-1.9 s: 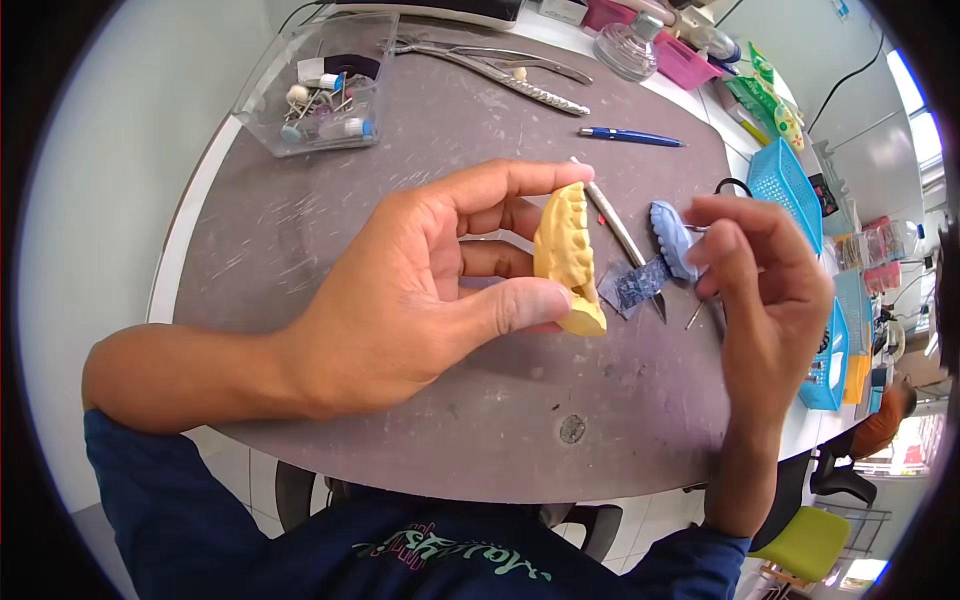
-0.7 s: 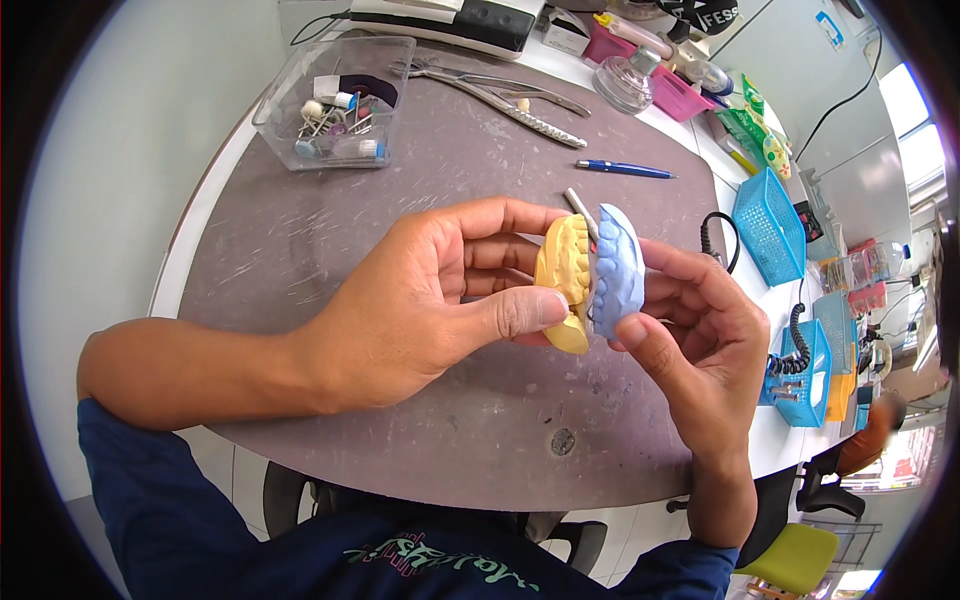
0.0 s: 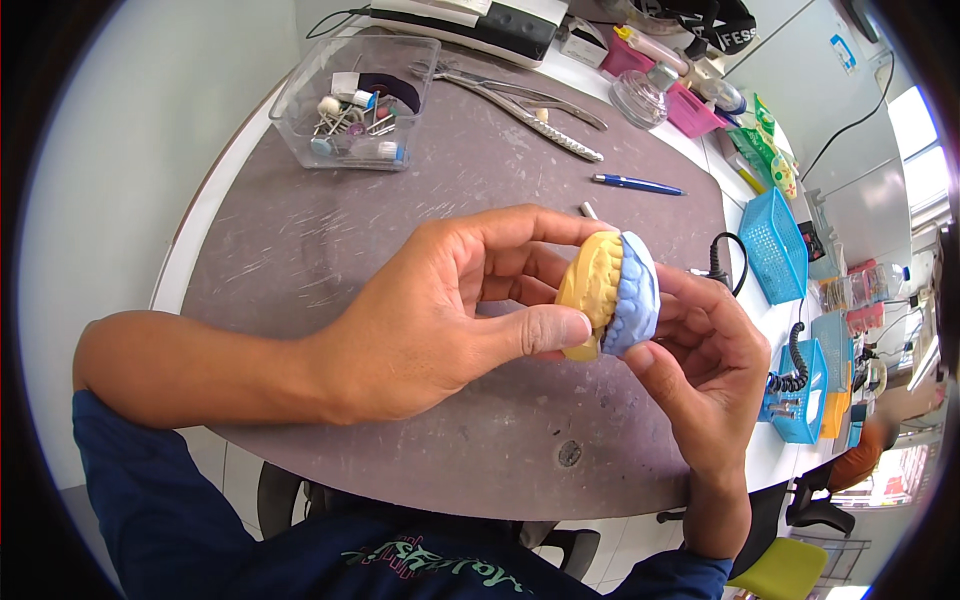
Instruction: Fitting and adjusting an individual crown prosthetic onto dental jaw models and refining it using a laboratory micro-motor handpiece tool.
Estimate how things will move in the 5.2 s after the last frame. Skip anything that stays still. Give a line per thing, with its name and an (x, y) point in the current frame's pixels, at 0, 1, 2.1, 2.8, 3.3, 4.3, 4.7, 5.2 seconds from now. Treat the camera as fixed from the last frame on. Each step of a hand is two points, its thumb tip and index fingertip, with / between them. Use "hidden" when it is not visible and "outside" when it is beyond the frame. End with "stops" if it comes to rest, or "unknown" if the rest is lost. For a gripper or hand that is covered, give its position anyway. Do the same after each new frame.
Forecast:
yellow dental jaw model: (591, 288) (586, 297) (583, 299) (564, 287) (544, 275) (622, 336) (626, 339) (628, 346)
blue dental jaw model: (634, 294) (627, 303) (622, 306) (603, 288) (583, 279) (591, 290) (596, 292) (599, 294)
left hand: (585, 332)/(605, 237) (605, 318)/(598, 254) (602, 325)/(592, 258) (559, 312)/(567, 247) (589, 320)/(571, 259) (595, 244)/(617, 288) (598, 252)/(610, 290) (603, 230)/(613, 279)
right hand: (627, 351)/(649, 266) (630, 342)/(635, 271) (625, 342)/(622, 271) (591, 342)/(620, 264) (566, 346)/(614, 271) (571, 375)/(699, 263) (569, 380)/(705, 261) (565, 390)/(716, 261)

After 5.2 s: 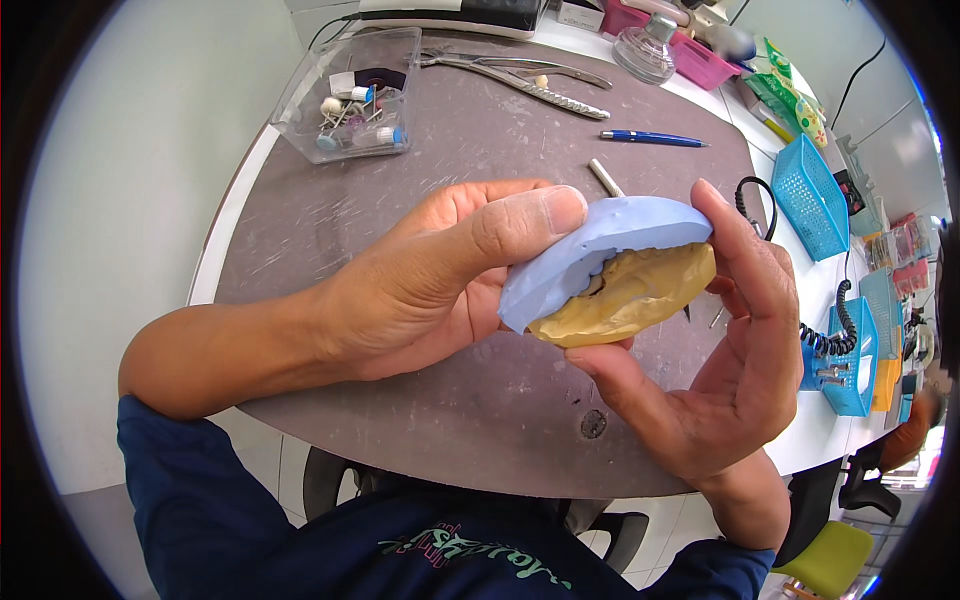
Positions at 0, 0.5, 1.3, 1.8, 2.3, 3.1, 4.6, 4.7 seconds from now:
yellow dental jaw model: (630, 295) (627, 301) (627, 302) (631, 308) (627, 314) (732, 319) (917, 421) (873, 408)
blue dental jaw model: (597, 243) (594, 246) (596, 245) (603, 252) (605, 259) (723, 232) hidden (909, 322)
left hand: (564, 162)/(615, 228) (552, 155)/(621, 231) (562, 176)/(631, 246) (579, 166)/(633, 240) (570, 202)/(604, 262) (847, 160)/(760, 221) unknown
right hand: (574, 351)/(714, 186) (571, 363)/(718, 187) (572, 364)/(707, 187) (574, 372)/(720, 208) (580, 367)/(715, 228) (649, 359)/(891, 246) unknown

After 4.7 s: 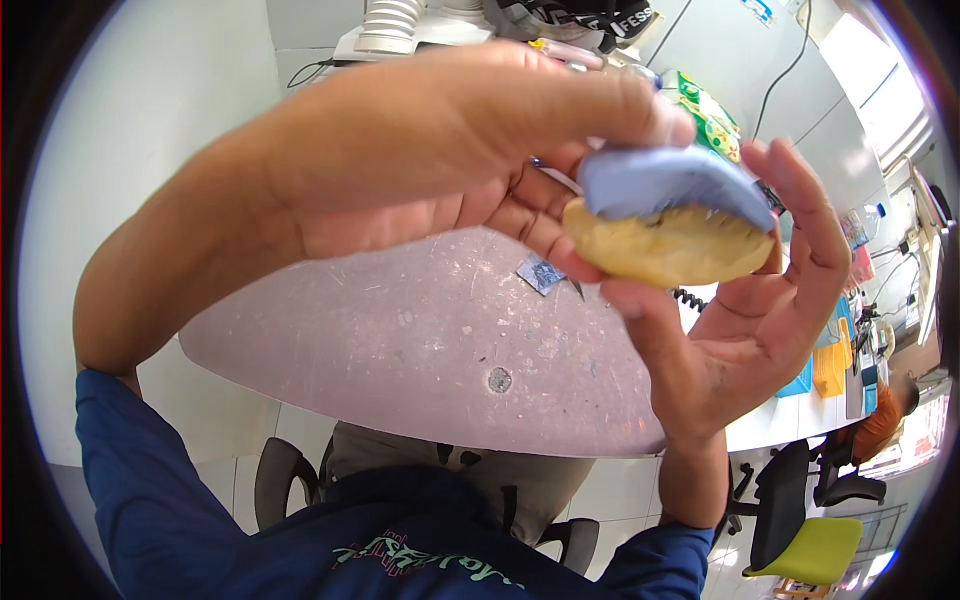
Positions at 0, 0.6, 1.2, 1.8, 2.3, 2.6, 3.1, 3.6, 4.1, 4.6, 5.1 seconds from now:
yellow dental jaw model: (667, 247) (525, 292) (512, 310) (479, 281) (462, 296) stops
blue dental jaw model: (675, 180) (533, 251) (570, 326) stops
small tooth-colored dental crown: hidden hidden (501, 292) (517, 278) (524, 297) (517, 333) (501, 364) (518, 369) (539, 393) stops
black corded micro-motor handpiece: hidden (633, 252) (633, 252) (633, 252) (633, 252) (633, 252) (657, 264) (645, 458) (588, 480) stops
left hand: (710, 34)/(655, 154) (495, 285)/(504, 264) (482, 307)/(504, 264) (472, 282)/(483, 250) (501, 299)/(513, 276) (498, 339)/(513, 313) (482, 368)/(503, 351) (501, 371)/(518, 355) (519, 391)/(535, 377) (516, 398)/(527, 383) (516, 397)/(528, 383)
right hand: (599, 285)/(787, 153) (555, 275)/(564, 234) (556, 320)/(560, 279) (528, 291)/(531, 265) (523, 322)/(550, 287) (641, 296)/(688, 296) (662, 297)/(686, 325) (606, 419)/(603, 385) (516, 455)/(588, 425) (513, 464)/(577, 429) (514, 459)/(574, 428)

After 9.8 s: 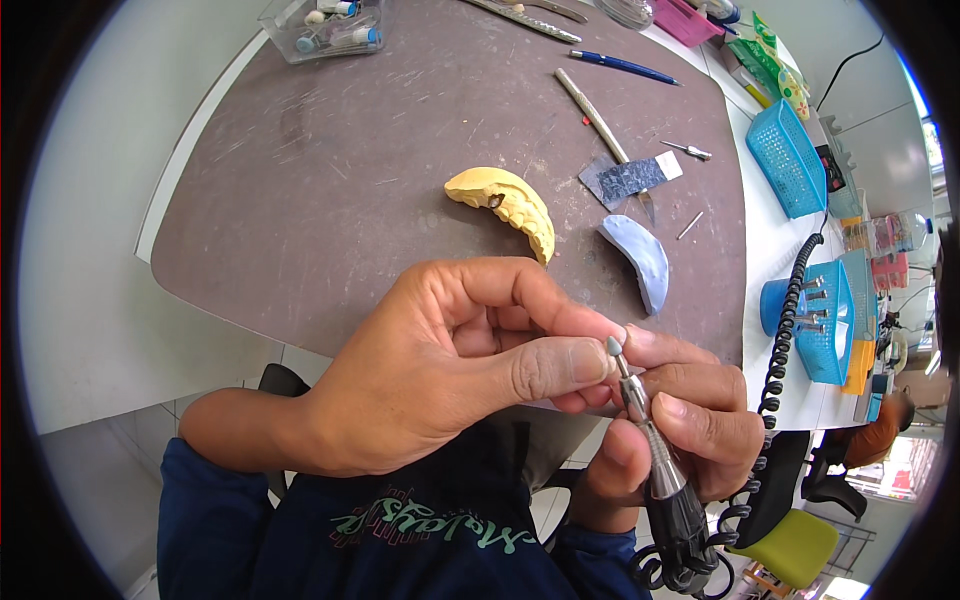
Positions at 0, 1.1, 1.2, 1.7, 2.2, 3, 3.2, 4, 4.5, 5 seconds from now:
yellow dental jaw model: (507, 199) (507, 199) (507, 199) (507, 199) (507, 199) (507, 199) (507, 199) (507, 199) (507, 199) (520, 165)
small tooth-colored dental crown: (610, 360) (608, 357) (607, 360) (608, 355) (605, 343) (395, 206) (453, 199) (668, 127) (590, 138) (568, 163)
black corded micro-motor handpiece: (667, 480) (658, 478) (658, 482) (660, 480) (687, 481) (713, 191) (708, 191) (714, 103) stops
left hand: (577, 360)/(598, 333) (583, 349)/(596, 325) (581, 350)/(594, 326) (580, 352)/(590, 329) (577, 344)/(593, 320) (386, 220)/(371, 193) (420, 211)/(426, 187) (631, 114)/(632, 98) (535, 183)/(545, 112) (490, 201)/(529, 151)
right hand: (570, 439)/(663, 403) (564, 432)/(656, 400) (562, 433)/(655, 402) (562, 428)/(655, 403) (604, 419)/(689, 383) (695, 243)/(726, 221) (697, 246)/(728, 230) (713, 215)/(712, 163) (613, 151)/(622, 144) (605, 175)/(597, 155)

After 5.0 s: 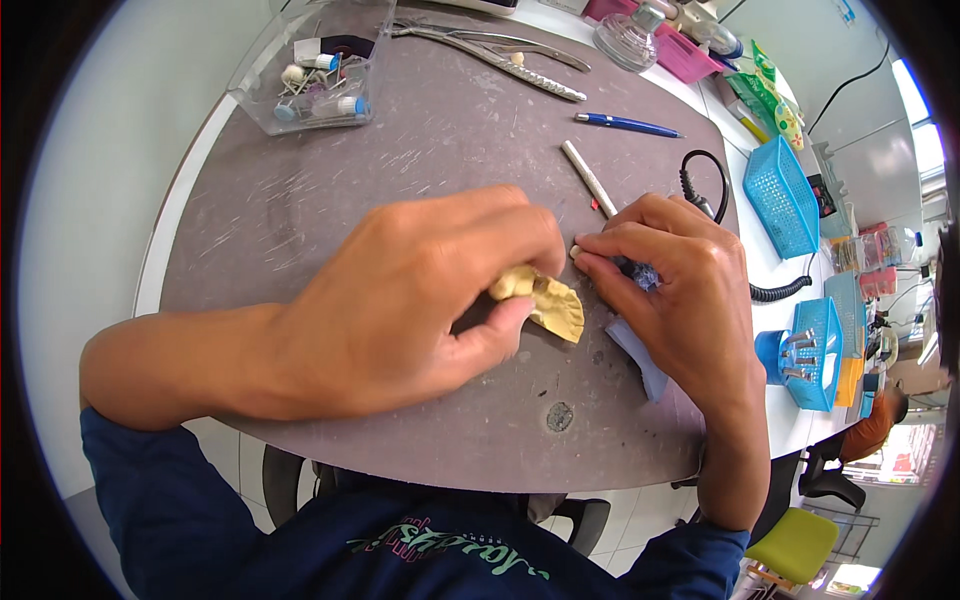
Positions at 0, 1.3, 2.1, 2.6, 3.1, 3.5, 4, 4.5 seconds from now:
yellow dental jaw model: (540, 297) (624, 260) (611, 276) (618, 277) (617, 276) (610, 246) (609, 239) (614, 264)
blue dental jaw model: (639, 355) (639, 355) (639, 355) (639, 355) (639, 355) (639, 355) (693, 272) (666, 271)
small tooth-colored dental crown: (576, 252) (621, 226) (624, 256) (620, 267) (617, 269) (613, 231) (617, 226) hidden
left hand: (503, 310)/(543, 264) (606, 232)/(617, 187) (590, 268)/(610, 205) (579, 289)/(612, 206) (578, 295)/(611, 206) (588, 230)/(608, 181) (603, 215)/(617, 181) (606, 255)/(616, 221)
right hand: (613, 265)/(606, 244) (686, 219)/(664, 201) (650, 259)/(643, 245) (633, 281)/(636, 258) (628, 282)/(632, 273) (639, 353)/(678, 297) (721, 269)/(692, 237) (708, 264)/(670, 220)

